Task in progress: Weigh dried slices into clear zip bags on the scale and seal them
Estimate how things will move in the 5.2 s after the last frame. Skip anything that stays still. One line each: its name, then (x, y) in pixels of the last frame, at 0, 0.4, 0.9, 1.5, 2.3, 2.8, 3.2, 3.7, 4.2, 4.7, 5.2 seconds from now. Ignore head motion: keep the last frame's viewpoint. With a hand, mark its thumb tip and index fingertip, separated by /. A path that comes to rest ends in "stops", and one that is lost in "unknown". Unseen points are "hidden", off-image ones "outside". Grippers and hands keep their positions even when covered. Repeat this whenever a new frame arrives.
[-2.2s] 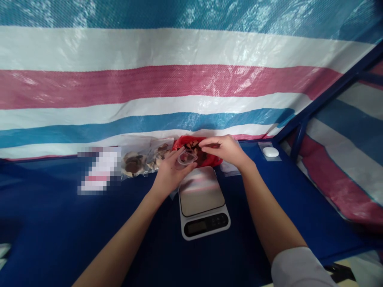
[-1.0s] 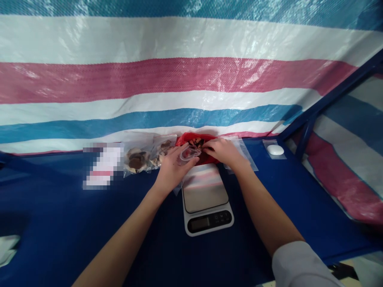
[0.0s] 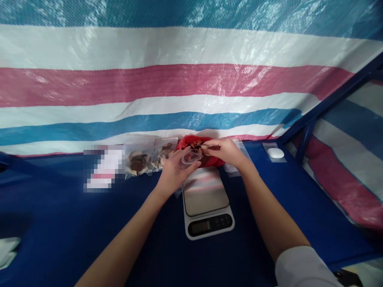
dried brown slice: (202, 148) (198, 147) (193, 156) (188, 159) hidden hidden hidden hidden hidden hidden hidden
dried brown slice: hidden hidden hidden hidden hidden hidden hidden (199, 146) (193, 160) (191, 160) (189, 157)
left hand: (200, 163)/(193, 147) (203, 165)/(198, 150) (202, 166)/(198, 153) (198, 163)/(192, 146) (195, 159)/(188, 143) (196, 160)/(189, 145) (195, 160)/(190, 145) (198, 162)/(192, 146) (202, 167)/(197, 149) (200, 167)/(195, 148) (199, 163)/(193, 145)
right hand: (205, 151)/(199, 148) (197, 154)/(194, 148) (194, 161)/(188, 154) (201, 154)/(197, 149) (198, 152)/(200, 152) (203, 153)/(201, 152) (202, 152)/(201, 153) (203, 149)/(199, 146) (198, 160)/(194, 164) (194, 159)/(188, 162) (200, 154)/(194, 150)

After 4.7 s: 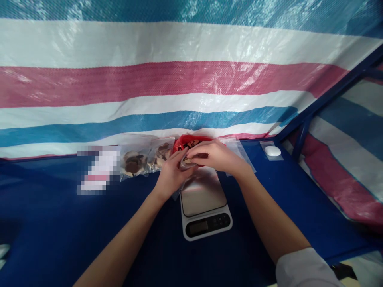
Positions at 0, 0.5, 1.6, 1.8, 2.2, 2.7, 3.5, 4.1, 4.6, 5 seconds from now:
clear zip bag: (186, 169) (184, 167) (185, 166) (188, 168) (185, 167) (185, 176) (195, 180) (202, 184) (204, 180) (203, 179)
left hand: (197, 167)/(192, 149) (196, 163)/(189, 146) (182, 156)/(186, 145) (187, 158)/(189, 155) (182, 153)/(182, 154) (178, 154)/(179, 154) (192, 190)/(190, 166) (190, 198)/(190, 180) (185, 187)/(186, 178) (171, 193)/(174, 181)
right hand: (191, 159)/(185, 162) (197, 154)/(190, 150) (198, 156)/(195, 154) (197, 155)/(194, 153) (197, 155)/(191, 149) (190, 170)/(186, 171) (209, 175)/(207, 169) (228, 175)/(225, 171) (227, 178)/(223, 173) (236, 172)/(233, 168)

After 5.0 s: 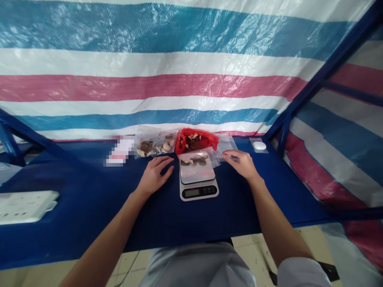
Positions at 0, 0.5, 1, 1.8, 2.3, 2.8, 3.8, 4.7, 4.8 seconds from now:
left hand: (172, 167)/(175, 160) (174, 174)/(174, 160) (174, 175)/(173, 162) (176, 170)/(176, 162) (189, 165)/(191, 159) (189, 161)/(191, 157) (189, 144)/(187, 147) (192, 142)/(190, 146) (192, 142)/(190, 146)
right hand: (224, 156)/(222, 154) (221, 166)/(219, 158) (222, 166)/(219, 158) (223, 160)/(220, 155) (215, 161)/(215, 158) (214, 163)/(212, 161) (206, 145)/(205, 140) (206, 144)/(206, 147) (207, 145)/(206, 147)

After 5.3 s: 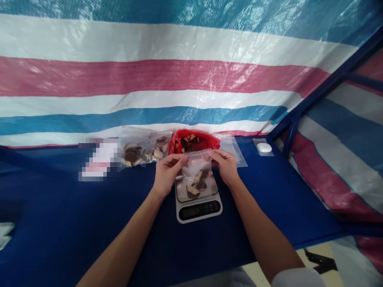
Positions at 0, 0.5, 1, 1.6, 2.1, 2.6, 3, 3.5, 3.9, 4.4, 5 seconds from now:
clear zip bag: (197, 175) (196, 176) (193, 178) (191, 181) (192, 180) (192, 183) (192, 182) (193, 183) (195, 185) stops
left hand: (189, 159)/(186, 160) (184, 159)/(181, 160) (184, 161)/(181, 162) (184, 161)/(182, 161) (182, 162)/(181, 163) (188, 164)/(186, 163) (188, 163)/(186, 166) (190, 166)/(188, 166) (191, 166)/(190, 165) (190, 165)/(188, 163) (195, 162)/(191, 161)
right hand: (209, 153)/(208, 154) (207, 154)/(205, 156) (205, 157)/(205, 159) (204, 159)/(203, 161) (203, 159)/(203, 163) (202, 161)/(203, 164) (202, 161)/(201, 163) (200, 162)/(199, 162) (199, 163)/(200, 164) (201, 162)/(201, 162) (204, 160)/(202, 159)

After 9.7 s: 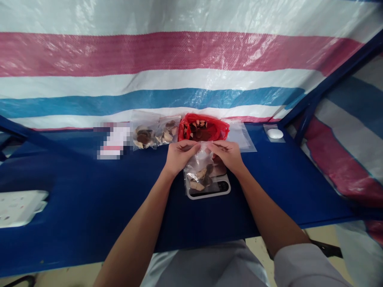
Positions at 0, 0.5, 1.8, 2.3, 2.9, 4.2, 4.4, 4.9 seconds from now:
clear zip bag: (200, 168) (202, 167) (204, 162) (199, 151) (174, 124) (164, 127) stops
left hand: (203, 147)/(199, 146) (200, 145)/(198, 145) (199, 142)/(197, 144) (186, 133)/(186, 135) (149, 133)/(151, 128) (148, 134)/(152, 129) (148, 135)/(153, 131) (155, 134)/(158, 126)
right hand: (208, 146)/(206, 148) (210, 144)/(209, 147) (215, 140)/(214, 145) (203, 150)/(202, 140) (179, 122)/(179, 117) (153, 136)/(154, 128) (153, 135)/(153, 127) (176, 142)/(170, 135)

